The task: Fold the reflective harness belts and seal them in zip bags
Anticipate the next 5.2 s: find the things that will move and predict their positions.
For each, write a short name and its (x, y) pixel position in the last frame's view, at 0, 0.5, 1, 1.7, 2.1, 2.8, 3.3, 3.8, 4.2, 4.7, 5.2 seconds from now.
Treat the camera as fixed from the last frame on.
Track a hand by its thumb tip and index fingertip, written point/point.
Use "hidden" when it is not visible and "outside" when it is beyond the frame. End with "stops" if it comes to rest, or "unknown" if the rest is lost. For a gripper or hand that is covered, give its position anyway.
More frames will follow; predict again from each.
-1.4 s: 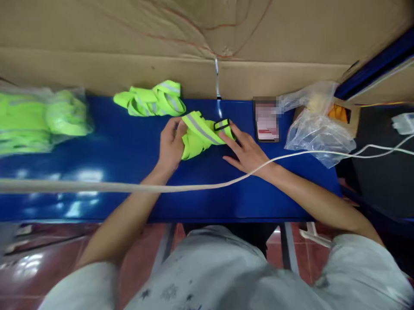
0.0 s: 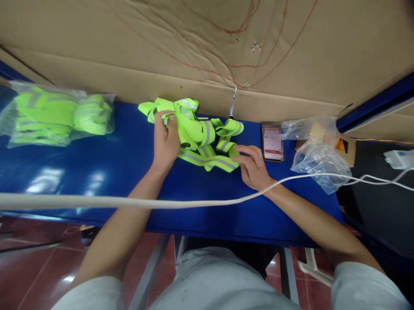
neon green reflective harness belt: (204, 141) (217, 145) (211, 138) (239, 141) (241, 146) (226, 155) (234, 159) (227, 164) (222, 166) (229, 172) (224, 170)
empty clear zip bags: (317, 155) (328, 150) (322, 151) (132, 125) (140, 135) stops
left hand: (176, 114)/(175, 117) (209, 150)/(207, 127) (199, 130)/(192, 122) (233, 157)/(229, 133) (225, 157)/(228, 140) (213, 147)/(208, 127) (227, 157)/(224, 145) (225, 157)/(222, 144) (206, 140)/(208, 129) (218, 154)/(220, 137) (231, 167)/(225, 144)
right hand: (239, 160)/(228, 159) (283, 140)/(287, 122) (305, 141)/(315, 136) (107, 125)/(109, 109) (164, 148)/(157, 120) (240, 169)/(245, 148) (234, 149)/(235, 141) (231, 163)/(236, 156) (232, 155)/(248, 157) (240, 147)/(245, 141) (236, 152)/(237, 142)

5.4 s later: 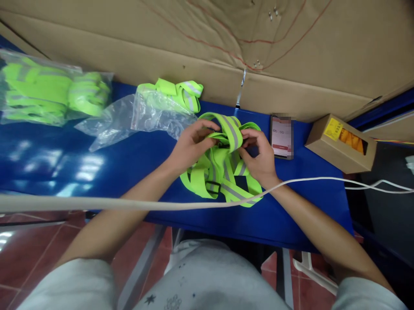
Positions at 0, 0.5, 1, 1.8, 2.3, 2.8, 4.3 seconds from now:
neon green reflective harness belt: (222, 159) (223, 160) (220, 165) (212, 143) (207, 145) (207, 139) (245, 120)
smartphone: (281, 136) (281, 136) (281, 136) (281, 136) (284, 143) (286, 151) (329, 183)
left hand: (221, 140)/(218, 132) (205, 116)/(213, 125) (228, 147)/(221, 136) (183, 111)/(168, 91) (211, 142)/(209, 133) (208, 131)/(190, 122) (217, 153)/(223, 127)
right hand: (239, 147)/(240, 134) (242, 148)/(238, 140) (237, 148)/(228, 143) (255, 134)/(248, 135) (253, 131)/(270, 111) (278, 161)/(294, 146) (305, 65)/(307, 68)

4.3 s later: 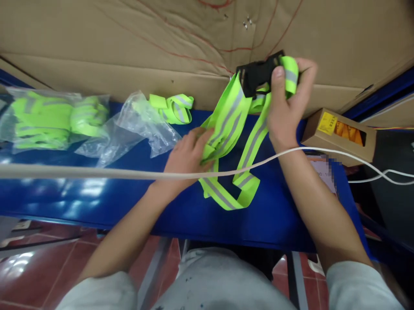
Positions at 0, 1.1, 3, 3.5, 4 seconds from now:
neon green reflective harness belt: (234, 125) (210, 156) (186, 147) (204, 98) (200, 142)
left hand: (213, 159)/(215, 134) (210, 154)/(205, 142) unknown
right hand: (283, 66)/(286, 68) (212, 144)/(219, 140) (252, 151)/(249, 142) (300, 133)/(316, 115) (267, 152)/(255, 152)

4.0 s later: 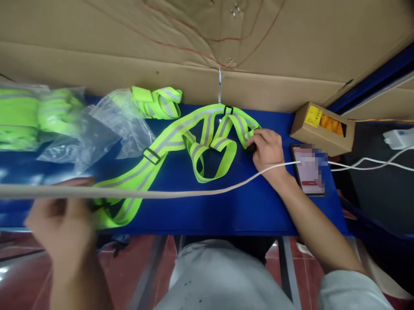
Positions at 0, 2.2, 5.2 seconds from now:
neon green reflective harness belt: (191, 138) (182, 158) (189, 142)
left hand: (95, 192)/(99, 167) (122, 186)/(85, 168) (139, 190)/(129, 187)
right hand: (258, 146)/(247, 146) (239, 147)/(241, 151) (261, 141)/(265, 121)

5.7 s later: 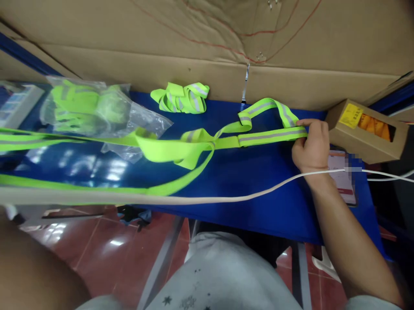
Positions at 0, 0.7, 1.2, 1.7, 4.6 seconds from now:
neon green reflective harness belt: (197, 145) (197, 150) (221, 141) (231, 90) (247, 97)
right hand: (302, 142)/(295, 125) (291, 145)/(282, 127) (268, 145)/(266, 138) (278, 50)/(280, 52) (249, 34)/(245, 45)

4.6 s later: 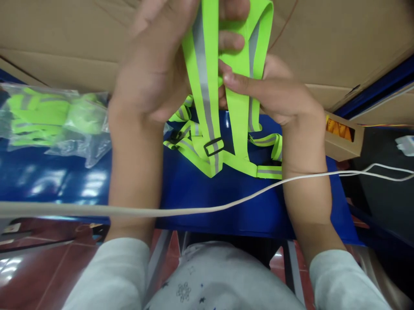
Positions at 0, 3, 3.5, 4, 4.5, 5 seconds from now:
neon green reflective harness belt: (226, 108) hidden (208, 114) (232, 128) (233, 141) (208, 133)

